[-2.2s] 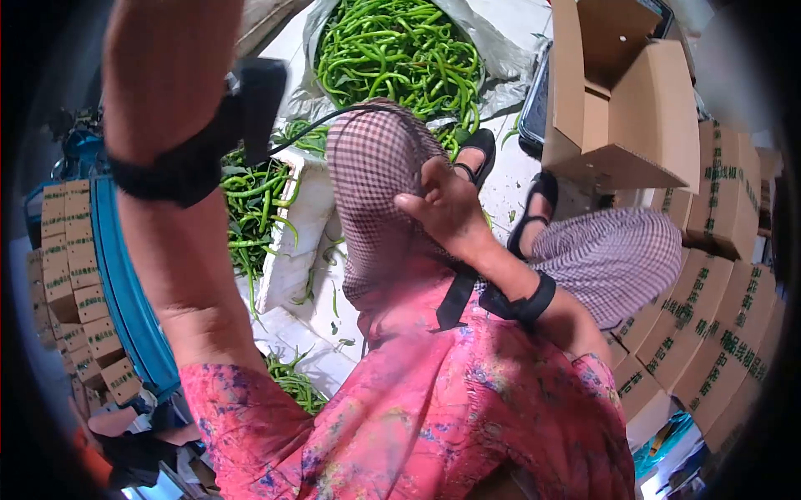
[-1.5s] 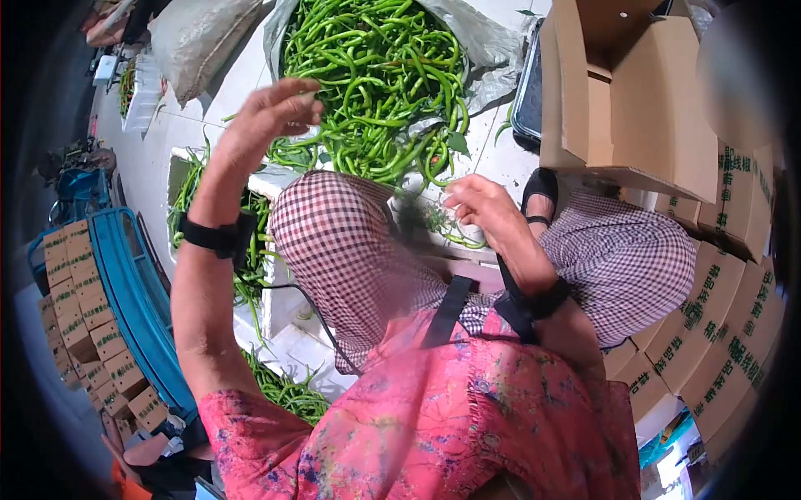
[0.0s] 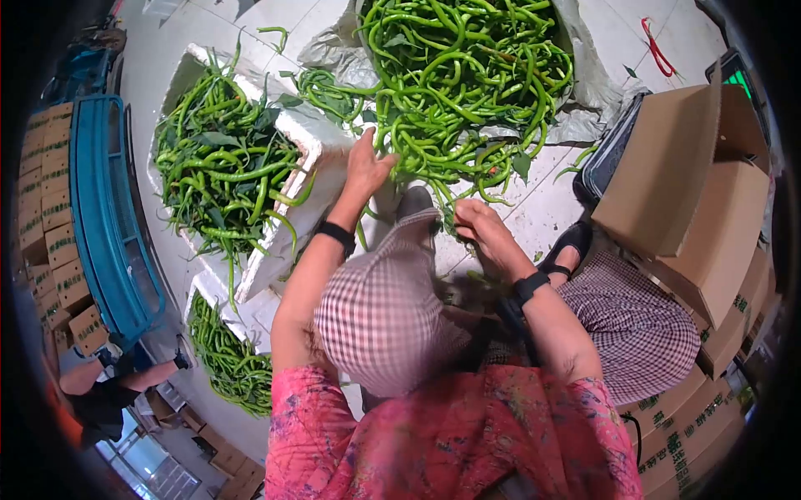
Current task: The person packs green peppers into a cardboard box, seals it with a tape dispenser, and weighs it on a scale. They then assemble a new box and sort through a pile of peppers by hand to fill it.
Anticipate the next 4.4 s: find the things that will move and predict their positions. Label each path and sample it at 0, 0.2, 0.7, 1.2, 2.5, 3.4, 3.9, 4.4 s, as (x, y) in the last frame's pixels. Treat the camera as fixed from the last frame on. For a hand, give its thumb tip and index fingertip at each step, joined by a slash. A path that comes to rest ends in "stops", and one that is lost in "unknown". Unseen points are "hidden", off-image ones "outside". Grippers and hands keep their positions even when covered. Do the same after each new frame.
bunch of green peppers: (413, 160) (426, 157) (440, 149) (466, 157) (336, 140) (460, 334) (407, 396) (465, 377)
left hand: (395, 156)/(370, 128) (421, 156)/(394, 129) (434, 139)/(432, 128) (440, 145)/(442, 136) (391, 44)/(396, 28) (440, 371)/(458, 359) (412, 403)/(415, 390) (501, 375)/(494, 349)
right hand: (459, 210)/(454, 212) (462, 169)/(455, 175) (474, 140)/(456, 139) (509, 141)/(494, 131) (617, 173)/(585, 129) (644, 197)/(623, 154) (663, 221)/(643, 168) (606, 281)/(610, 220)

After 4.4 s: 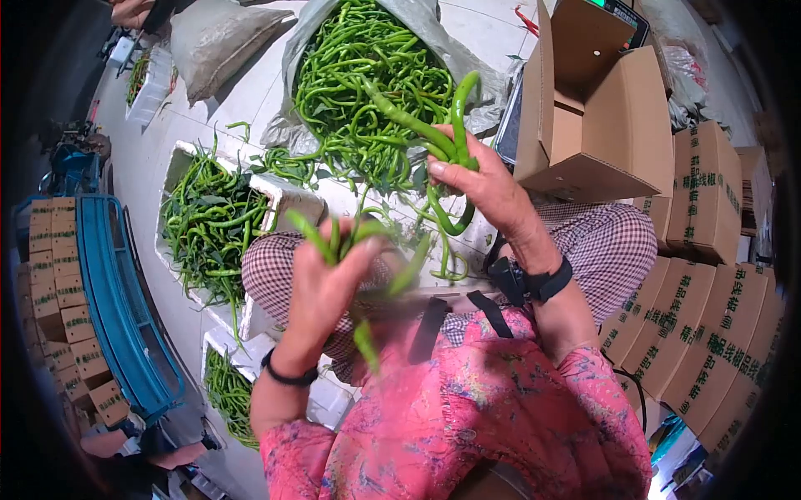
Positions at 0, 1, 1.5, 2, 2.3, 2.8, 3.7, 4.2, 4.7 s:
bunch of green peppers: (354, 256) (404, 160) (397, 172) (410, 169) (418, 174) (409, 175) (417, 182) (393, 169) (382, 167)
curled green pepper: hidden (518, 196) (604, 215) (600, 125) (548, 116) stops
long green pepper: hidden (465, 115) (448, 135) (466, 145) (477, 159) (547, 136) hidden hidden hidden
U-shaped green pepper: hidden hidden hidden hidden hidden hidden (473, 207) (471, 246) (584, 244)
left hand: (376, 245)/(372, 236) (391, 156)/(399, 136) (364, 154)/(378, 128) (379, 156)/(396, 131) (391, 159)/(408, 137) (395, 157)/(413, 137) (403, 157)/(421, 136) (350, 138)/(368, 126) (337, 139)/(358, 128)
right hand: (434, 165)/(429, 135) (445, 226)/(422, 179) (673, 136)/(655, 103) (659, 93)/(662, 86) (489, 160)/(484, 137) (553, 128)/(541, 121) (475, 193)/(455, 197) (502, 194)/(481, 200) (611, 191)/(585, 179)

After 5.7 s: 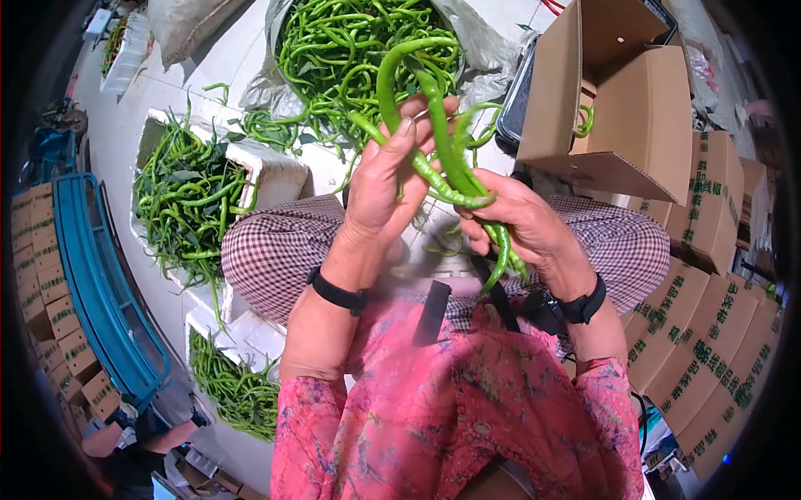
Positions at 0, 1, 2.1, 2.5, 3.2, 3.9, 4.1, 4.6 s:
bunch of green peppers: (425, 144) (429, 142) (274, 158) (424, 170) hidden hidden hidden hidden
small bunch of green peppers: (488, 219) (514, 156) (537, 151) (506, 170) (652, 82) hidden hidden hidden
pile of leafy green peppers: (190, 200) (190, 200) (190, 200) (190, 200) (190, 200) (170, 203) (172, 205) (190, 196)
left hand: (402, 119)/(427, 94) (432, 133)/(450, 113) (318, 122)/(326, 90) (469, 168)/(477, 150) (156, 221)/(127, 219) (200, 215)/(169, 186) (181, 209)/(155, 181) (155, 202)/(147, 176)
right hand: (477, 200)/(444, 183) (502, 162)/(489, 165) (528, 156)/(501, 150) (502, 189)/(470, 185) (642, 72)/(629, 64) (526, 46)/(527, 29) (422, 116)/(421, 96) (451, 173)/(451, 172)

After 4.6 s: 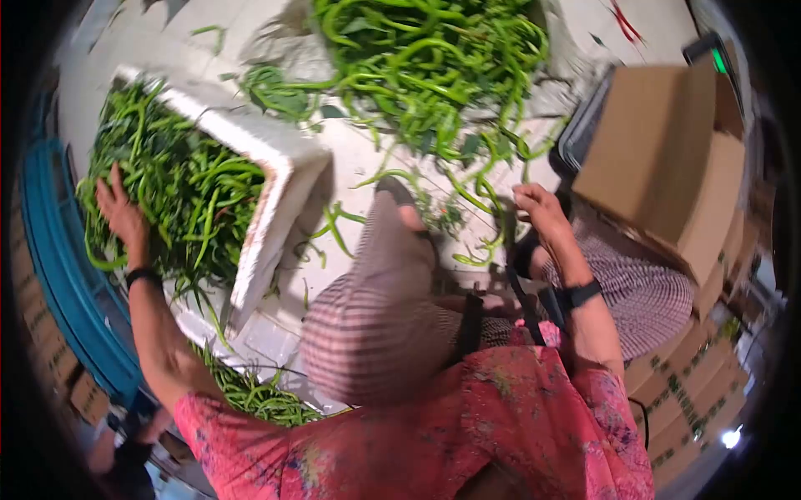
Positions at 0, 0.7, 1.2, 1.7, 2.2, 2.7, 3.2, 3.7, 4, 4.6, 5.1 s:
pile of leafy green peppers: (173, 187) (157, 195) stops
bunch of green peppers: hidden hidden (428, 76) (428, 77) (469, 90) (518, 91) (642, 77) (701, 369) (627, 315) (580, 266) (549, 243)
pair of curved green peppers: hidden (501, 189) (509, 157) (506, 163) (526, 146) (553, 133) (617, 162) (631, 229) (624, 243) (605, 268) (624, 285)
reddish-green pepper: hidden hidden hidden hidden hidden hidden (643, 127) (655, 195) (639, 210) (595, 267) (566, 261)
left hand: (126, 197)/(113, 165) (387, 145)/(392, 128) (449, 115)/(426, 70) (442, 109)/(428, 74) (477, 113)/(455, 72) (525, 125)/(515, 81) (671, 118)/(624, 51) (676, 424)/(685, 285) (625, 357)/(629, 259) (588, 286)/(593, 226) (554, 260)/(562, 210)
right hand: (518, 197)/(515, 193) (504, 201)/(508, 204) (530, 168)/(533, 153) (523, 176)/(528, 167) (526, 155)/(518, 150) (544, 126)/(521, 109) (643, 192)/(606, 139) (632, 270)/(636, 203) (621, 262)/(635, 228) (597, 305)/(605, 282) (651, 279)/(635, 241)

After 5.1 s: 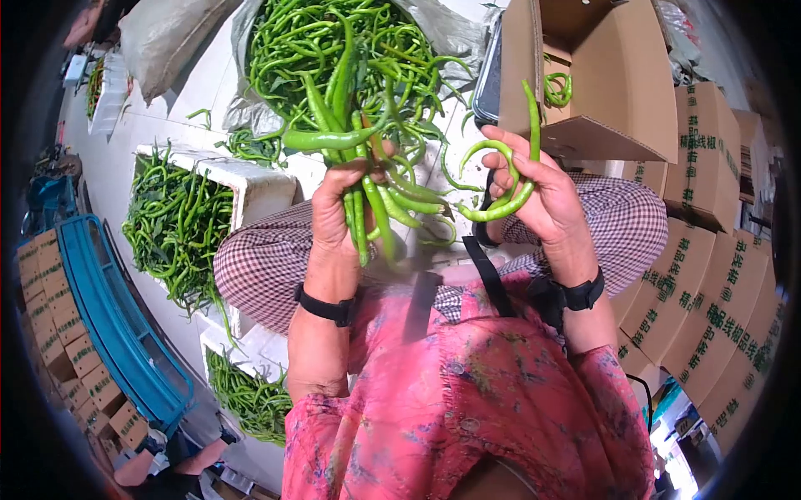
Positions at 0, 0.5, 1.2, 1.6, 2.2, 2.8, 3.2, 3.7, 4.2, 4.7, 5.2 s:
open cardboard box: (586, 75) (586, 75) (586, 75) (586, 75) (586, 75) (586, 75) (586, 75) (586, 75) (586, 75) (573, 68) (576, 60)
bunch of green peppers: (350, 156) (343, 154) (358, 160) (353, 195) (328, 160) (335, 150) (332, 167) (311, 176) (314, 184) (322, 173) (355, 152)
pair of curved green peppers: (507, 181) (519, 186) (540, 136) (118, 301) hidden hidden hidden hidden hidden hidden hidden
reddish-green pepper: (388, 169) (379, 163) hidden hidden (434, 121) (548, 115) hidden hidden hidden hidden hidden
long green pepper: hidden hidden hidden hidden hidden hidden (383, 77) (431, 146) (539, 74) (547, 83) (552, 90)
left hand: (347, 164)/(365, 132) (341, 164)/(353, 128) (363, 157)/(376, 144) (337, 151)/(340, 134) (329, 172)/(340, 130) (344, 172)/(346, 125) (339, 188)/(363, 125) (321, 213)/(358, 141) (316, 207)/(346, 133) (325, 191)/(356, 124) (365, 177)/(383, 127)
right hand: (523, 156)/(490, 131) (551, 147)/(514, 119) (567, 96)/(537, 67) (98, 243)/(119, 197) (442, 130)/(420, 134) (588, 79)/(543, 69) (545, 83)/(539, 53) (421, 89)/(418, 87) (596, 19)/(585, 26) (619, 143)/(602, 112) (629, 161)/(613, 149)

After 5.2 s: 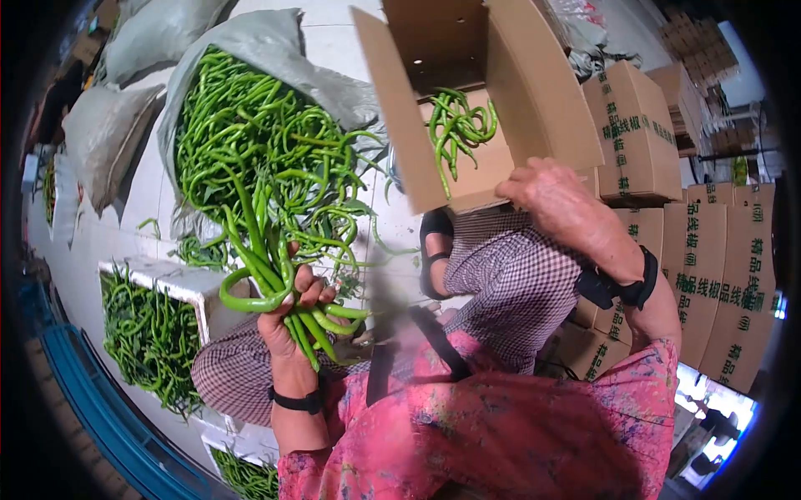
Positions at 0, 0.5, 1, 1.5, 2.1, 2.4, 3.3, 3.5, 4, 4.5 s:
open cardboard box: (473, 100) (448, 115) (452, 137) (482, 112) (480, 97) stops
bunch of green peppers: (273, 278) (307, 233) (318, 225) (320, 228) (318, 259) (313, 266) (361, 243) (357, 270) (370, 290) (365, 312)
long green pepper: (441, 156) (451, 131) (439, 130) hidden hidden hidden hidden hidden hidden hidden
left hand: (284, 301)/(292, 245) (319, 257)/(321, 218) (331, 239)/(332, 211) (330, 242)/(328, 219) (306, 258)/(312, 234) (311, 270)/(303, 245) (281, 265)/(264, 245) (300, 255)/(280, 222) (307, 269)/(300, 259) (245, 304)/(243, 287)
right hand: (534, 199)/(515, 193) (511, 207)/(498, 191) (525, 202)/(509, 185) (508, 210)/(486, 182) (316, 271)/(305, 255) (321, 276)/(309, 263) (353, 261)/(339, 243) (366, 279)/(332, 265) (379, 285)/(350, 273) (373, 323)/(355, 309)

